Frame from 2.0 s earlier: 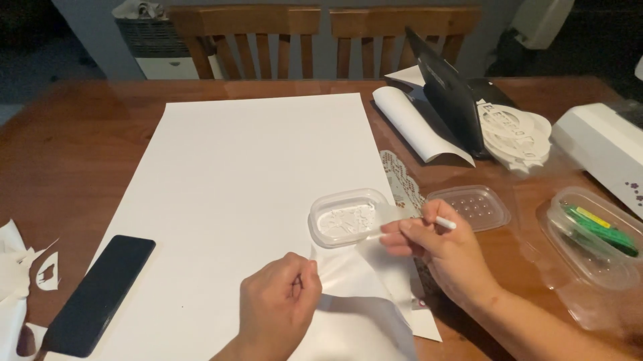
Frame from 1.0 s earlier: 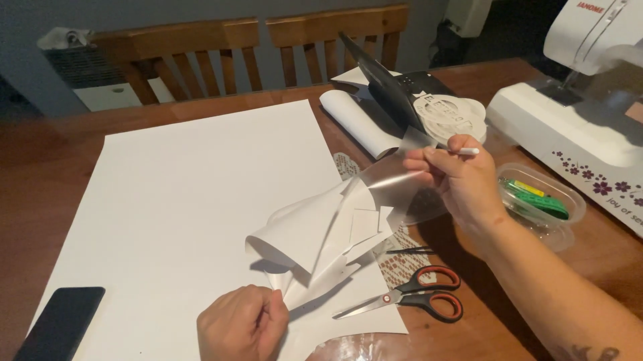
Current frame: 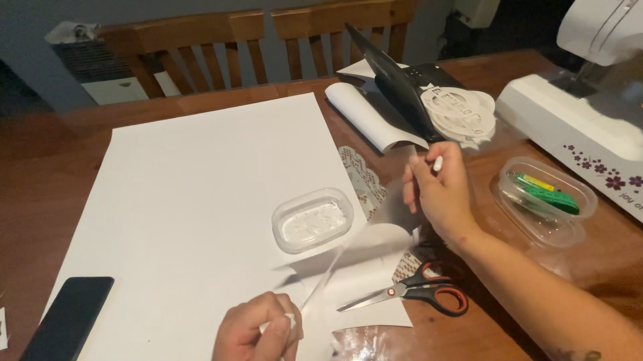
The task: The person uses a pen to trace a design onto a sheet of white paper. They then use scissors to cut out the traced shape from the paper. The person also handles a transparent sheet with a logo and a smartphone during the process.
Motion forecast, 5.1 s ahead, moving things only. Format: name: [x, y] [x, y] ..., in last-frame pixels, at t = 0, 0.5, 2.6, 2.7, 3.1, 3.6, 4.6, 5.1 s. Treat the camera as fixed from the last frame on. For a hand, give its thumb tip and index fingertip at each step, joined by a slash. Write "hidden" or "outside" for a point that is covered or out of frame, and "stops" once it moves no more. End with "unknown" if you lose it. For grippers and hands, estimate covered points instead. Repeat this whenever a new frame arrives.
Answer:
white pen-like craft tool: [437, 164] [495, 131] hidden hidden [458, 162] [398, 192] [363, 282] [380, 324]
transparent sheet with round white logo: [374, 253] [412, 232] hidden [426, 280] [388, 287] [373, 292] [333, 260] [348, 282]
large white vinyl offcut: [313, 311] [296, 325] hidden hidden hidden hidden hidden hidden
left hand: [288, 315]/[280, 345] [285, 290]/[268, 327] [211, 316]/[200, 271] [210, 305]/[199, 263] [269, 280]/[264, 232] [319, 297]/[317, 233] [317, 289]/[333, 284] [302, 285]/[305, 306]
right hand: [416, 156]/[429, 160] [472, 118]/[490, 120] unknown

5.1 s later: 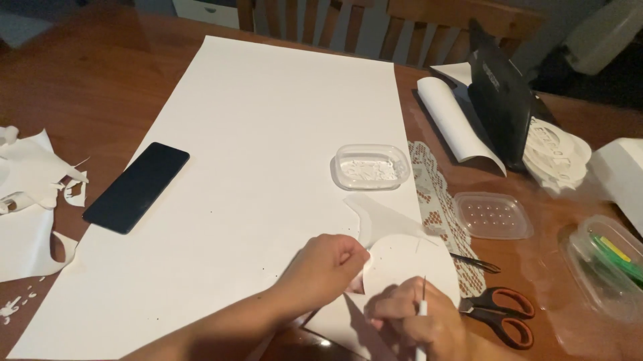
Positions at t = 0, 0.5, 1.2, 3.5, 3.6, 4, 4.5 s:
white pen-like craft tool: [422, 319] [396, 342] [422, 349] hidden hidden [619, 202] [382, 186]
transparent sheet with round white logo: [404, 269] [392, 259] [383, 260] [384, 303] [383, 307] [375, 304] [375, 304]
pointed white vinyl offcut: [342, 323] [351, 323] [371, 342] hidden hidden [616, 298] [363, 243]
left hand: [363, 255]/[360, 275] [349, 230]/[345, 242] [351, 237]/[349, 244] [353, 261]/[354, 260] [353, 265]/[351, 262] [366, 262]/[362, 239] [338, 209]/[356, 210]
right hand: [401, 302]/[400, 303] [358, 355]/[355, 334] outside unknown

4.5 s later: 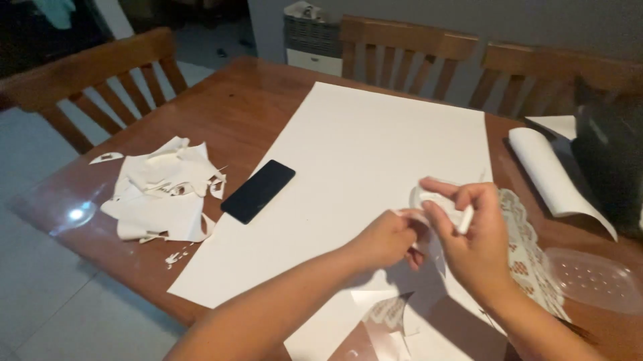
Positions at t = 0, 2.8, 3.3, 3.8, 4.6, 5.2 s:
white pen-like craft tool: [467, 214] outside [568, 323] [621, 311] outside outside
transparent sheet with round white logo: [442, 326] [443, 320] [447, 317] [456, 326] [443, 344] [443, 344]
small white vinyl scrap: hidden hidden [507, 329] [549, 295] outside hidden
right hand: [431, 206]/[463, 207] outside [528, 323]/[560, 326] [570, 303]/[602, 308] outside [521, 357]/outside

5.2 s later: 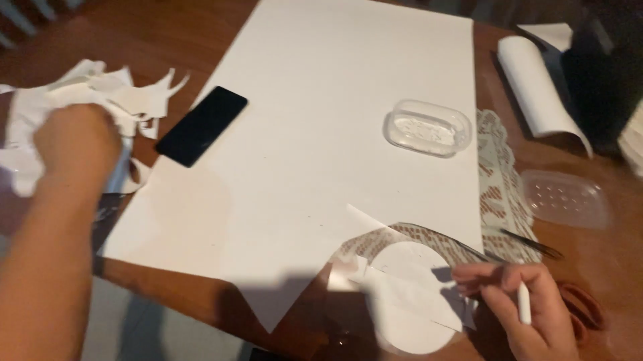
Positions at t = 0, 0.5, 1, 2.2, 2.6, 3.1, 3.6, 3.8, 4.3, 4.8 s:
white pen-like craft tool: [523, 297] [500, 279] [418, 267] [458, 240] [446, 258] [451, 257] [431, 245] [432, 252] [432, 268] [430, 281]
transparent sheet with round white logo: [414, 296] [414, 296] [401, 296] [381, 247] [367, 234] [364, 227] [377, 251] [372, 243] [356, 232] [353, 219]
left hand: [103, 125]/[103, 132] [250, 173]/[251, 160] [352, 287]/[358, 271] [371, 182]/[366, 178] [359, 166]/[354, 164] [355, 163]/[351, 161] [377, 185]/[378, 186] [366, 175]/[365, 175] [355, 163]/[354, 163] [340, 153]/[341, 152]
right hand: [489, 292]/[506, 297] [459, 282]/[481, 274] [382, 269]/[409, 267] [422, 237]/[450, 240] [421, 257]/[438, 257] [410, 249]/[441, 251] [408, 243]/[425, 242] [417, 256]/[429, 251] [406, 263]/[424, 269] [413, 279]/[419, 281]

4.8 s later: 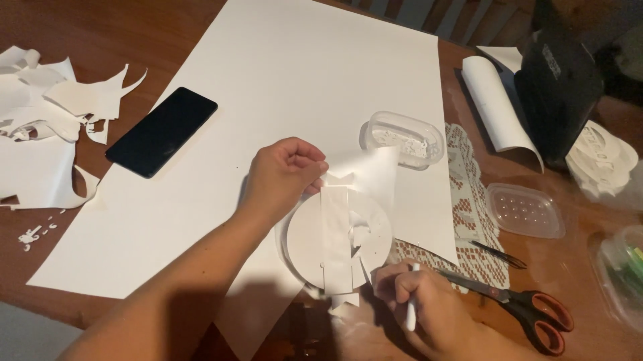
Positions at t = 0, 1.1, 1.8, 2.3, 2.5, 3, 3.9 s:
white pen-like craft tool: [413, 299] [429, 272] [468, 221] [457, 239] [452, 247] [411, 259] [390, 245]
transparent sheet with round white logo: [339, 239] [356, 269] [356, 270] [345, 270] [345, 270] [345, 270] [328, 268]
small white vinyl scrap: hidden [383, 269] [408, 214] [392, 242] hidden hidden hidden
left hand: [322, 167]/[323, 166] [371, 298]/[385, 207] [357, 322]/[382, 217] [393, 254]/[402, 207] [327, 191]/[355, 182] [182, 147]/[186, 113] [341, 283]/[338, 260]
right hand: [396, 297]/[403, 299] [403, 272]/[421, 271] [448, 213]/[464, 214] [419, 242]/[448, 235] [415, 245]/[441, 242] [380, 264]/[402, 256] [361, 260]/[384, 243]

